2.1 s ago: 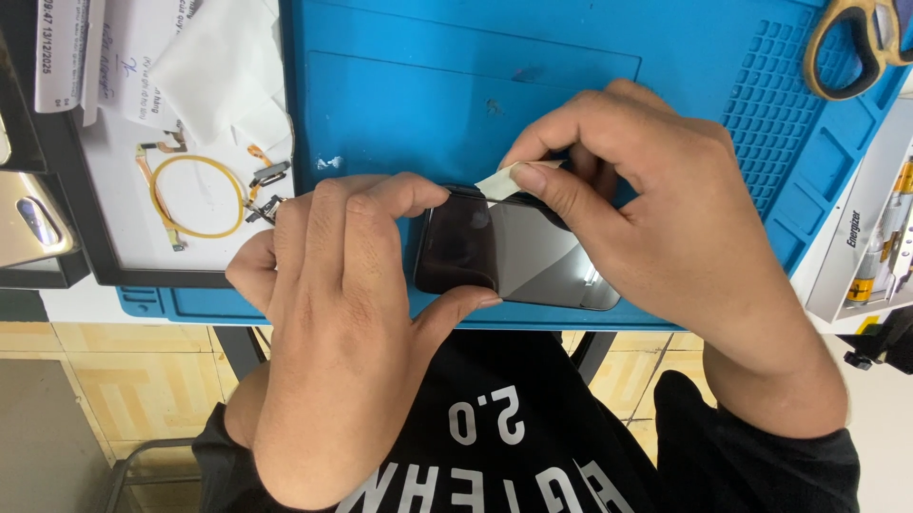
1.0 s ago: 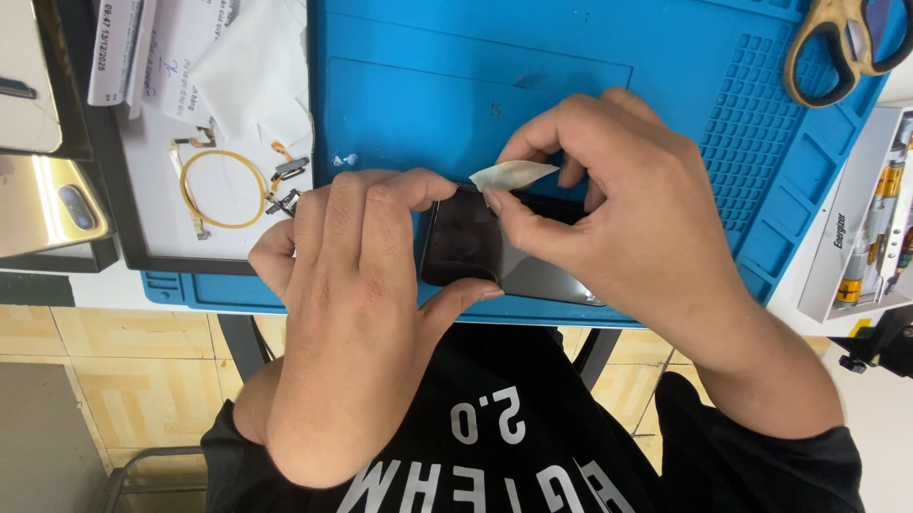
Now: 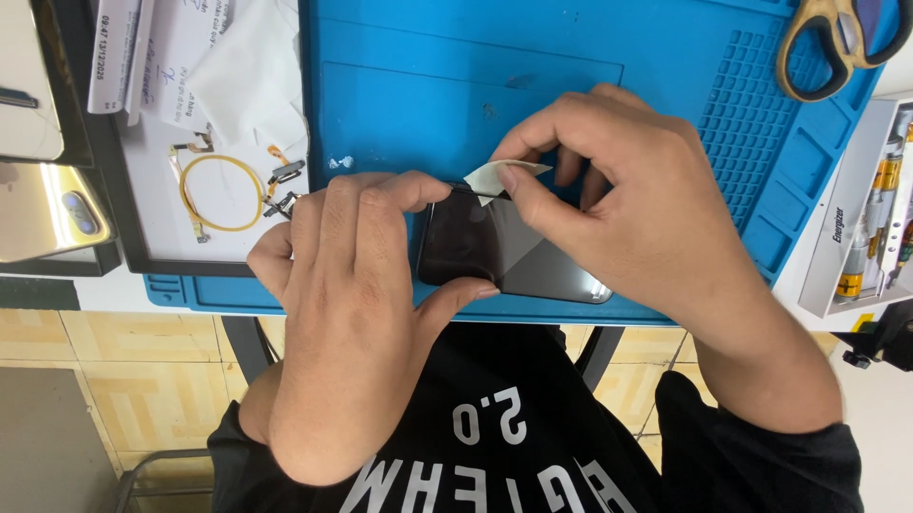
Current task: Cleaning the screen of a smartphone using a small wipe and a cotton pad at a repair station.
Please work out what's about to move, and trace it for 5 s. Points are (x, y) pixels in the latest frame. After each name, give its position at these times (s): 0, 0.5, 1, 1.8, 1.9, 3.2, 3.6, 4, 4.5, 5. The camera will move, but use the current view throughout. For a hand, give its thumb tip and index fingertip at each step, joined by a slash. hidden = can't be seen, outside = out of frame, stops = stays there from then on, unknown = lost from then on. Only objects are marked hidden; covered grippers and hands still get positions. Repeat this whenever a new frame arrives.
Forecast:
small piece of beige tape: (495, 177) (495, 162) (567, 17) (690, 393) (718, 479) (638, 386) (484, 461) (454, 317) hidden hidden
left hand: (503, 282)/(431, 199) (503, 285)/(431, 199) (502, 284)/(429, 187) (481, 398)/(449, 388) (453, 315)/(426, 321) (462, 268)/(455, 266) (487, 463)/(488, 446) (436, 322)/(431, 318) unknown
right hand: (503, 174)/(501, 174) (506, 156)/(506, 156) (546, 113)/(577, 19) outside (675, 509)/(733, 457) (669, 387)/(659, 385) (496, 453)/(490, 462) (588, 352)/(571, 345) (542, 309)/(513, 296) (518, 291)/(503, 296)

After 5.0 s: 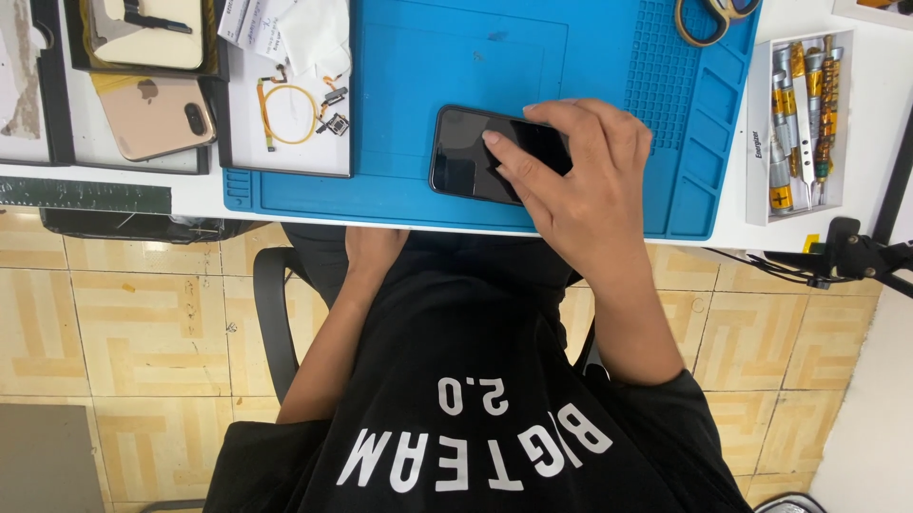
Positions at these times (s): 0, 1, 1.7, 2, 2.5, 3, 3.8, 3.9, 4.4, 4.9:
small piece of beige tape: hidden hidden hidden hidden hidden hidden (453, 293) (463, 293) (468, 306) (445, 298)
right hand: (505, 149)/(493, 136) (502, 137)/(486, 121) (458, 160)/(446, 158) (456, 164)/(446, 165) (451, 179)/(446, 180) (471, 146)/(456, 139) (464, 293)/(458, 289) (473, 289)/(464, 287) (469, 310)/(454, 289) (450, 287)/(436, 292)

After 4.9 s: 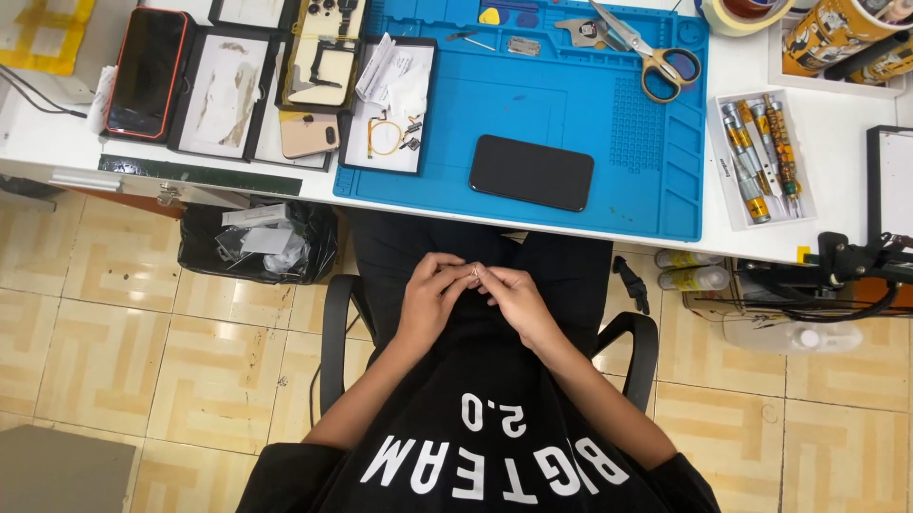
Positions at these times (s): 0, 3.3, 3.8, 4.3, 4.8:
white cleaning wipe: (408, 94) (591, 48) (592, 140) (525, 127) (492, 138)
left hand: (471, 276)/(474, 261) (522, 180)/(504, 117) (521, 174)/(480, 110) (511, 178)/(468, 107) (504, 180)/(455, 99)
right hand: (479, 265)/(469, 275) (597, 64)/(614, 63) (599, 152)/(586, 132) (532, 144)/(513, 119) (496, 156)/(478, 131)

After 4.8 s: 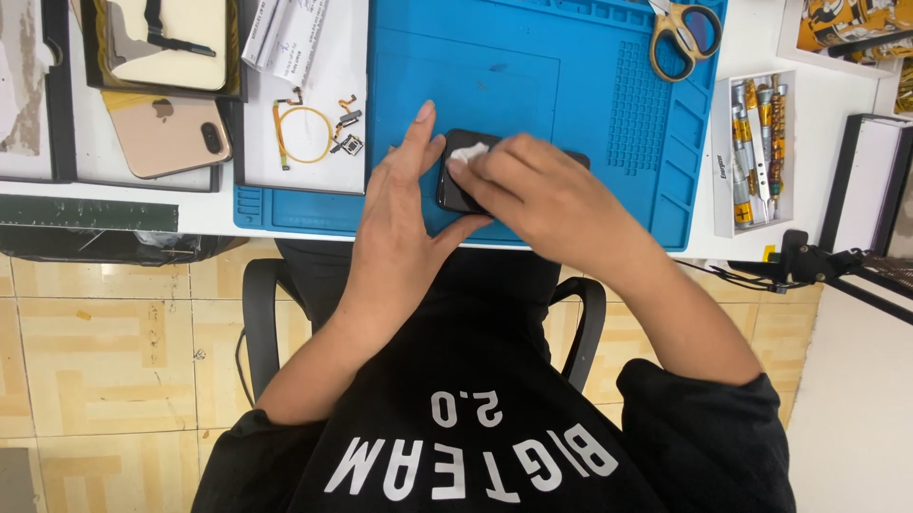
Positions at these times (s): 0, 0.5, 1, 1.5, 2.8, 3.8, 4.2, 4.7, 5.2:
black smartphone: (508, 174) (501, 178) (508, 181) (508, 185) (545, 193) (530, 194) (501, 184) (529, 189) (523, 200)
white cleaning wipe: (469, 155) (474, 169) (460, 185) (478, 208) (605, 179) (517, 147) (488, 148) (470, 206) (481, 167)
left hand: (489, 218)/(428, 125) (487, 218)/(426, 125) (484, 220)/(429, 125) (484, 228)/(426, 125) (509, 235)/(457, 121) (506, 235)/(436, 119) (492, 229)/(423, 118) (489, 225)/(432, 125) (494, 237)/(437, 128)
right hand: (478, 186)/(457, 160) (474, 193)/(453, 170) (469, 205)/(450, 185) (490, 224)/(467, 215) (607, 195)/(595, 179) (518, 164)/(509, 145) (484, 172)/(468, 158) (487, 217)/(468, 208) (476, 196)/(461, 176)

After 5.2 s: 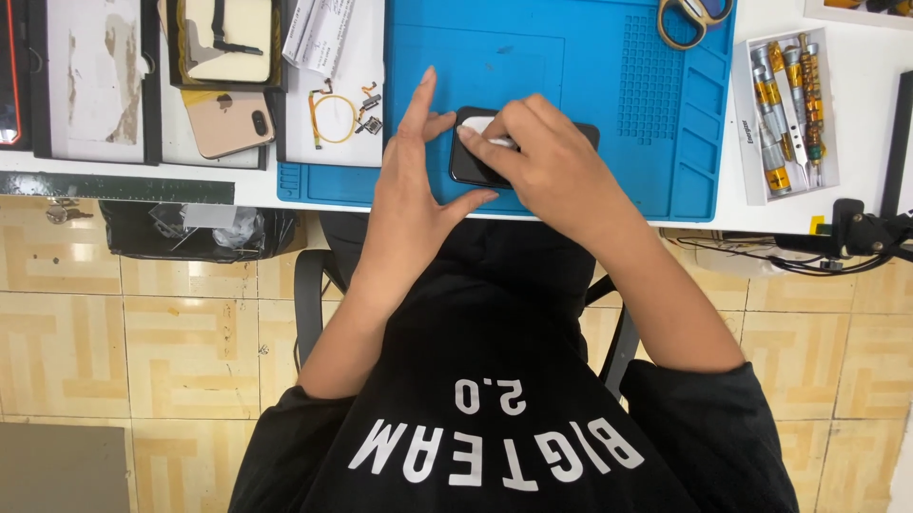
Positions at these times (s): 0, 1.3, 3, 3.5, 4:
black smartphone: (516, 151) (544, 159) outside outside outside
white cleaning wipe: (481, 128) (547, 188) hidden hidden hidden
left hand: (496, 194)/(428, 82) (518, 219)/(496, 112) unknown
right hand: (480, 158)/(461, 135) (563, 203)/(551, 179) outside outside outside

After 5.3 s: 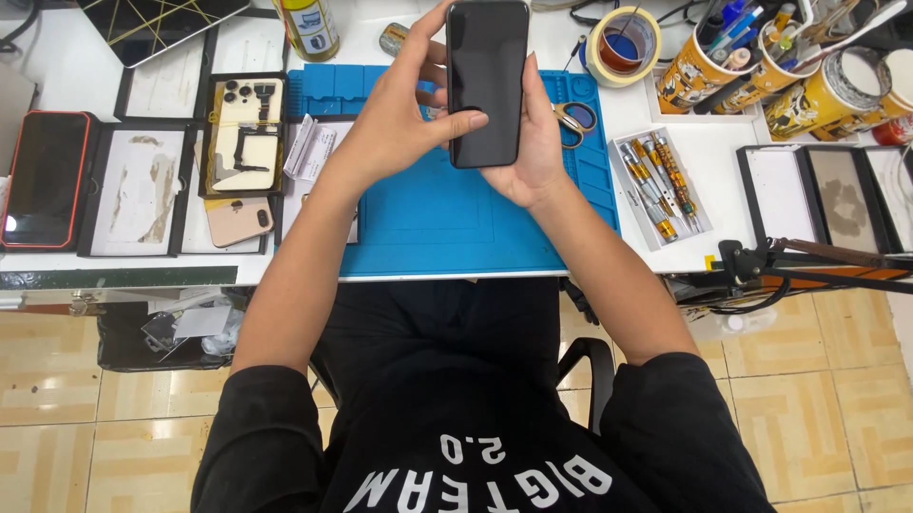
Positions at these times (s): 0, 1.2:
left hand: (480, 110)/(454, 6) (440, 55)/(441, 11)
right hand: (529, 62)/(453, 66) (516, 66)/(439, 81)

